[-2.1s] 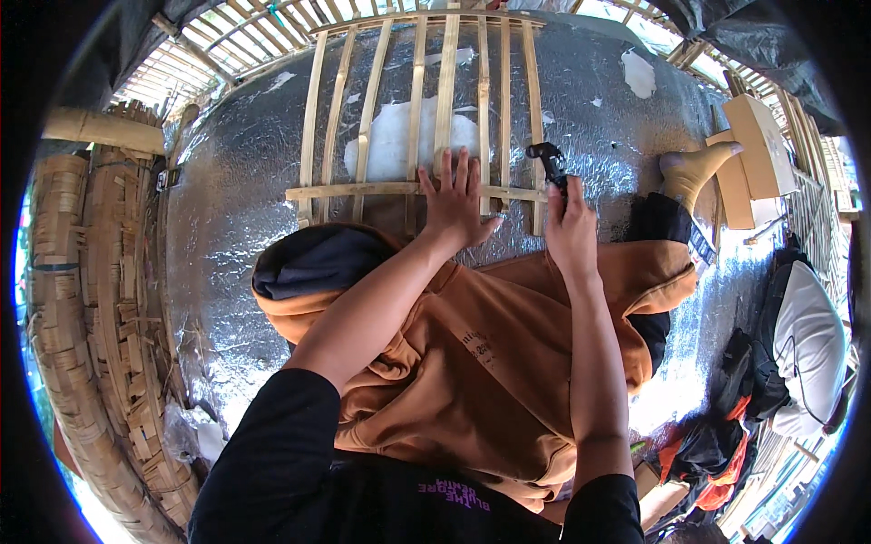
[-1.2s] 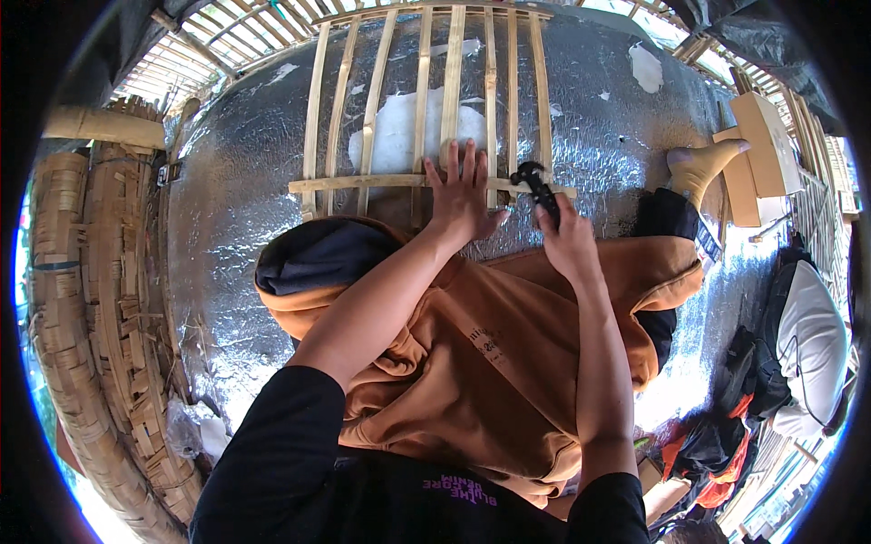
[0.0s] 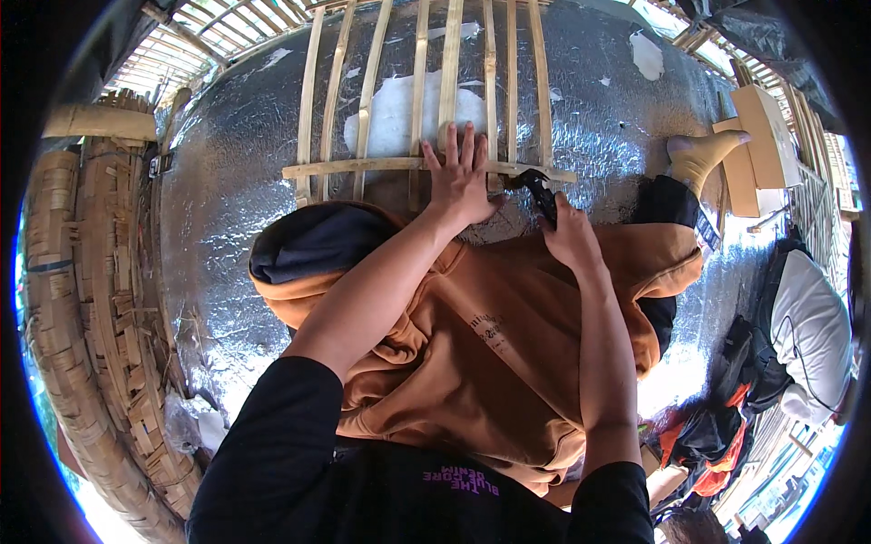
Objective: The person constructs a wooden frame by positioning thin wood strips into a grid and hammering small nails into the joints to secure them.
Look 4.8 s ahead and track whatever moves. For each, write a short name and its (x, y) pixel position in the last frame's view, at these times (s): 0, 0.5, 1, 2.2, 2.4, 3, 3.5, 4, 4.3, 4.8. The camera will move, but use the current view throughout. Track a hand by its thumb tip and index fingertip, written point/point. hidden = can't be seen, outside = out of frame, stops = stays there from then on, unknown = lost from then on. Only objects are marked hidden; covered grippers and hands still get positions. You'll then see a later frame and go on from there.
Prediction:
black claw hammer: (539, 192) (547, 194) (652, 226) (695, 242) (738, 281) (687, 229) (644, 214) (578, 143) (554, 173) (558, 167)
orange-brown hoodie: (470, 337) (470, 337) (470, 337) (444, 401) (431, 433) (442, 383) (457, 327) (443, 340) stops
left hand: (507, 194)/(481, 134) (498, 196)/(482, 136) (514, 189)/(492, 114) (250, 314)/(232, 312) (217, 303)/(210, 299) (203, 303)/(202, 307) (388, 201)/(377, 176) (487, 183)/(481, 155) (482, 210)/(483, 168) (278, 161)/(280, 122)
right hand: (542, 216)/(557, 192) (544, 217)/(561, 205) (647, 246)/(668, 233) (691, 271)/(707, 266) (725, 304)/(739, 302) (682, 257)/(694, 252) (647, 236)/(654, 232) (584, 182)/(600, 170) (564, 195)/(577, 187) (569, 190)/(580, 179)

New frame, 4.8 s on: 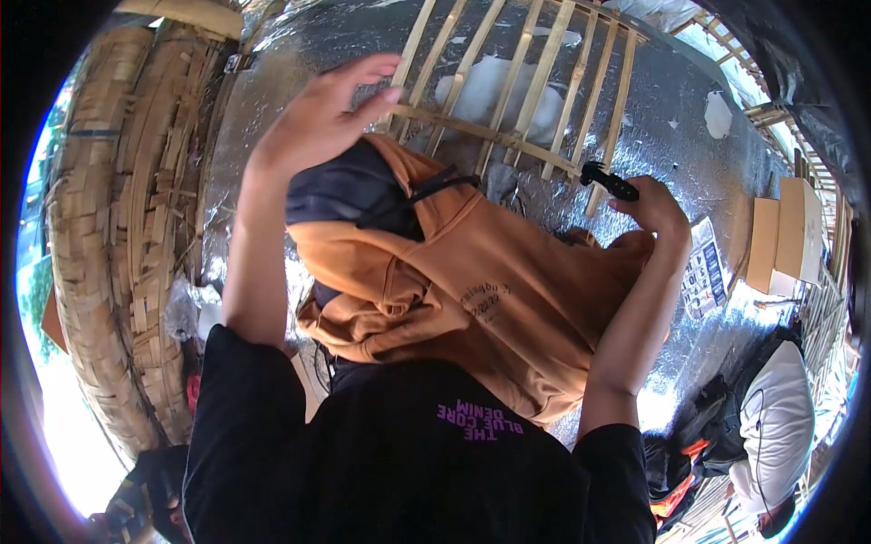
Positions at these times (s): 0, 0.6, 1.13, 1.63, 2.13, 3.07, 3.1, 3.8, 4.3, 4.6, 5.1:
black claw hammer: (611, 182) (609, 187) (612, 187) (632, 187) (603, 180) (576, 166) (574, 164) (610, 129) (610, 132) (603, 115) (610, 158)
left hand: (399, 97)/(406, 65) (357, 258)/(346, 248) (457, 231)/(455, 186) (522, 193)/(532, 164) (525, 198)/(534, 167) (524, 203)/(537, 173) (523, 202)/(537, 170) (530, 198)/(550, 160) (528, 201)/(549, 163) (525, 195)/(547, 151) (525, 198)/(545, 153)
right hand: (614, 204)/(625, 198) (612, 211)/(623, 204) (618, 216)/(628, 209) (630, 211)/(641, 214) (611, 202)/(617, 198) (594, 187)/(598, 186) (594, 185)/(597, 184) (612, 143)/(623, 140) (611, 148)/(622, 143) (606, 137)/(612, 136) (616, 173)/(619, 162)

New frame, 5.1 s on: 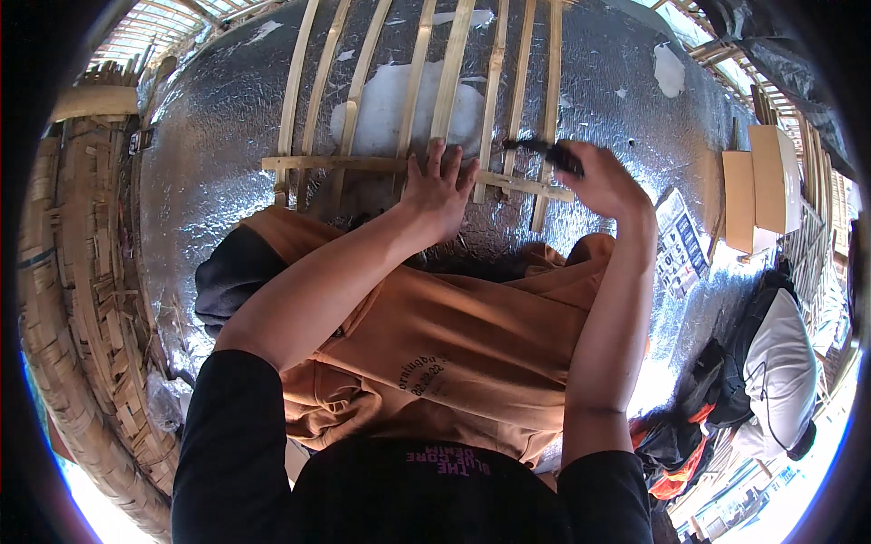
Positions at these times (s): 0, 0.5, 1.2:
black claw hammer: (548, 152) (531, 180) (557, 154)
right hand: (558, 169)/(559, 153) (557, 199)/(548, 183) (565, 172)/(568, 160)

